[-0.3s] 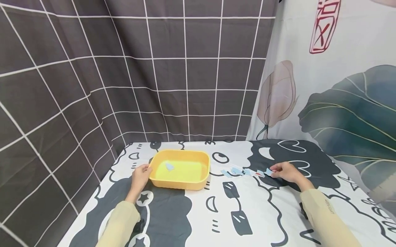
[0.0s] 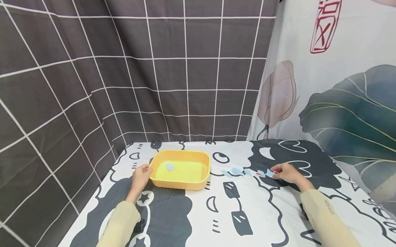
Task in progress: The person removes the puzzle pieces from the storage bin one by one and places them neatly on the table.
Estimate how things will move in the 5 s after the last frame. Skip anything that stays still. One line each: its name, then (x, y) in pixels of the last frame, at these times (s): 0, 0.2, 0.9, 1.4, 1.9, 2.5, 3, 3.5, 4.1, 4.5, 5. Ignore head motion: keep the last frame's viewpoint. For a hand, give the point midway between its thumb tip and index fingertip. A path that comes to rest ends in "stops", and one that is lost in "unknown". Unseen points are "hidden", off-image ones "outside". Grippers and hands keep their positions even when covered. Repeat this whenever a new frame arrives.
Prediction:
light blue puzzle piece: (170, 167) (170, 167) (170, 167) (170, 167) (170, 167) (170, 167) (169, 166) (169, 166) (168, 166) (168, 158) (191, 144)
right hand: (276, 175) (276, 175) (263, 162) (222, 152) (187, 162) (172, 167) (173, 171) (174, 171) (173, 170) (172, 161) (196, 148)

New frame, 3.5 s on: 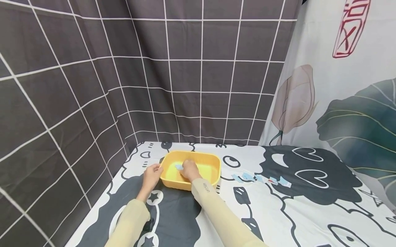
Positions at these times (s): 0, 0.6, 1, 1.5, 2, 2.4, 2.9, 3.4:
light blue puzzle piece: (179, 167) (179, 166) (178, 159) (202, 146) (249, 148) (279, 160) (299, 180) (299, 184)
right hand: (184, 172) (183, 171) (183, 162) (208, 151) (256, 152) (287, 166) (308, 187) (308, 192)

